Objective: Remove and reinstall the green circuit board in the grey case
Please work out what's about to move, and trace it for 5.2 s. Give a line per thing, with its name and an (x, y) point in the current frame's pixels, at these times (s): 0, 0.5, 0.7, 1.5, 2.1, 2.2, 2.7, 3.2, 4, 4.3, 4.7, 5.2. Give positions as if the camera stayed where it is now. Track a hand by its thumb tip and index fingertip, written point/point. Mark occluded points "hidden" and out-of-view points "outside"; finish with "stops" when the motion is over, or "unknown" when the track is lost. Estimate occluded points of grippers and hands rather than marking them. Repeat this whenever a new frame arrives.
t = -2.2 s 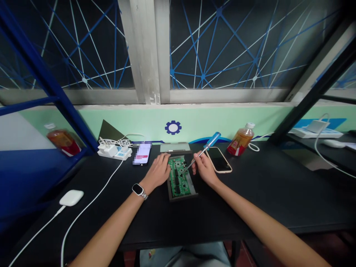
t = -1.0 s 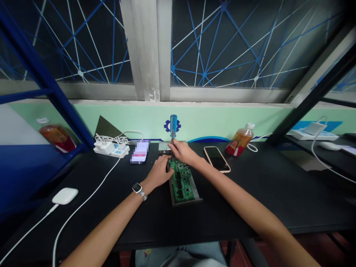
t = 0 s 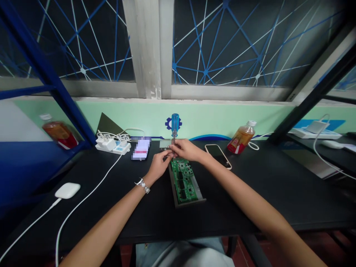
left hand: (173, 155)/(176, 152) (174, 155)/(176, 153) (175, 163)/(175, 153) (172, 167)/(176, 158) (172, 167)/(176, 158) (172, 167)/(176, 158) (172, 167)/(176, 158) (172, 166)/(176, 159) (173, 154)/(176, 152) (174, 155)/(174, 153) (174, 155)/(177, 152) (175, 157)/(173, 158)
right hand: (170, 147)/(174, 152) (167, 136)/(179, 141) (169, 135)/(179, 141) (172, 137)/(179, 141) (170, 137)/(180, 141) (168, 137)/(180, 141) (170, 135)/(177, 141) (171, 136)/(177, 142) (170, 141)/(172, 140) (169, 144)/(174, 145) (170, 143)/(172, 146) (168, 146)/(168, 147)

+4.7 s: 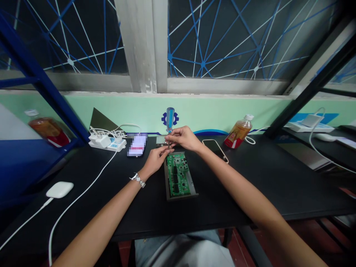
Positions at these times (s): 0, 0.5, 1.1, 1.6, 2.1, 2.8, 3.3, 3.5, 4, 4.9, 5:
blue-handled screwdriver: (170, 131) (167, 132) (168, 131) (168, 132) (167, 133) (167, 132) (167, 132) (166, 134) (168, 132) (202, 141) (203, 143)
left hand: (171, 151)/(174, 148) (172, 153)/(170, 153) (171, 151)/(173, 146) (171, 151)/(169, 150) (173, 150)/(172, 151) (171, 150)/(171, 148) (169, 151)/(170, 150) (169, 151)/(170, 151) (170, 152)/(170, 149) (169, 157)/(170, 154) (171, 160)/(172, 156)
right hand: (166, 138)/(168, 141) (164, 142)/(164, 142) (167, 140)/(166, 143) (165, 143)/(169, 143) (164, 144)/(164, 145) (163, 144)/(161, 142) (166, 143)/(164, 143) (164, 145)/(161, 145) (166, 143)/(166, 142) (190, 144)/(195, 144) (191, 147)/(197, 146)

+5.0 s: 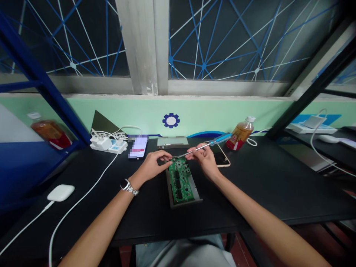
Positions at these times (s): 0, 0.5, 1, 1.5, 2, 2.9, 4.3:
blue-handled screwdriver: (206, 145) (207, 147) (207, 149) (203, 148) (212, 145) (207, 147) (220, 139)
grey case with green circuit board: (182, 182) (182, 182) (182, 182) (182, 182) (182, 182) (182, 182) (196, 180)
small silver screw: (173, 159) (175, 158) (175, 157) (171, 151) (157, 159) hidden (157, 159)
left hand: (173, 162)/(174, 159) (173, 159)/(174, 160) (174, 158)/(173, 158) (167, 152)/(169, 153) (154, 157)/(156, 159) (156, 159)/(158, 158) (194, 194)/(185, 187)
right hand: (194, 150)/(200, 149) (195, 150)/(201, 149) (195, 150)/(201, 149) (199, 147)/(201, 148) (198, 147)/(201, 147) (195, 150)/(198, 150) (209, 140)/(208, 142)

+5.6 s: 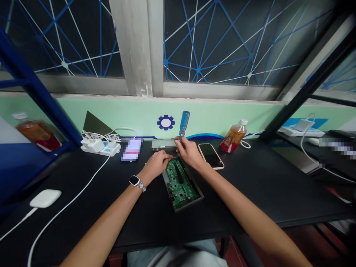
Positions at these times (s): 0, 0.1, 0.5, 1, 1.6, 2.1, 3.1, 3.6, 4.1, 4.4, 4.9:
left hand: (170, 159)/(175, 158) (170, 159)/(175, 158) (174, 159)/(177, 156) (180, 155)/(183, 155) (180, 156)/(183, 155) (180, 156)/(182, 155) (182, 154)/(180, 153) (184, 154)/(183, 153) (179, 155)/(180, 154) (182, 155)/(183, 154) (179, 155)/(179, 154)
right hand: (176, 143)/(174, 142) (177, 143)/(174, 142) (177, 146)/(173, 144) (175, 138)/(182, 141) (177, 135)/(185, 141) (176, 136)/(181, 140) (180, 144)/(179, 146) (176, 148)/(174, 146) (177, 147)/(177, 146) (175, 149)/(173, 148) (177, 147)/(176, 148)

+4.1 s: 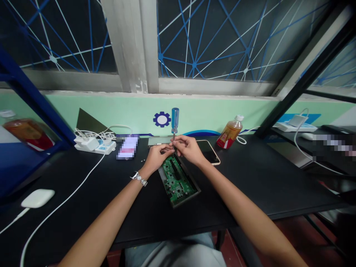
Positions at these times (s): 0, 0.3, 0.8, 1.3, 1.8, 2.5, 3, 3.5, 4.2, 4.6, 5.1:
blue-handled screwdriver: (175, 131) (177, 132) (175, 132) (177, 133) (175, 133) (174, 133) (185, 130) (200, 140) (199, 143) (193, 146) (204, 142)
small silver screw: hidden hidden hidden hidden hidden hidden hidden (169, 156) (168, 154) (167, 150) (147, 150)
left hand: (175, 151)/(176, 150) (178, 151)/(179, 150) (174, 151)/(175, 151) (177, 152)/(178, 154) (175, 151)/(177, 151) (176, 151)/(176, 150) (170, 152)/(172, 150) (168, 158)/(168, 157) (166, 156)/(168, 156) (165, 152)/(167, 152) (146, 150)/(147, 151)
right hand: (173, 142)/(173, 142) (170, 145)/(169, 144) (172, 143)/(172, 144) (171, 145)/(175, 145) (171, 146)/(168, 144) (172, 148)/(168, 143) (178, 143)/(177, 145) (185, 144)/(192, 143) (186, 143)/(192, 144) (183, 144)/(187, 146) (190, 139)/(194, 143)

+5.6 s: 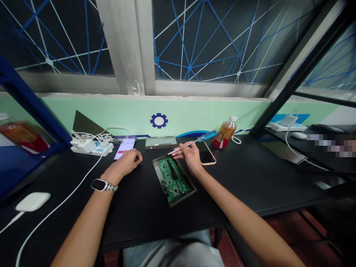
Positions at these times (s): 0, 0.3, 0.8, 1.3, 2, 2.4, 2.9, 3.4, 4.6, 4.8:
blue-handled screwdriver: (195, 142) (194, 142) (194, 142) (193, 139) (160, 131) stops
left hand: (139, 161)/(141, 161) (144, 164)/(146, 159) (142, 162)/(145, 163) (159, 158)/(163, 158) (161, 156)/(164, 155) (162, 157)/(164, 157) (163, 157)/(163, 158) (159, 159)/(163, 160) (164, 153)/(163, 152) (164, 152)/(162, 153)
right hand: (180, 143)/(185, 145) (179, 144)/(184, 146) (178, 144)/(184, 146) (179, 144)/(182, 146) (156, 142)/(159, 147) (156, 144)/(160, 149) (155, 135)/(165, 138) (155, 134)/(161, 137) (158, 142)/(162, 144) (158, 142)/(160, 146)

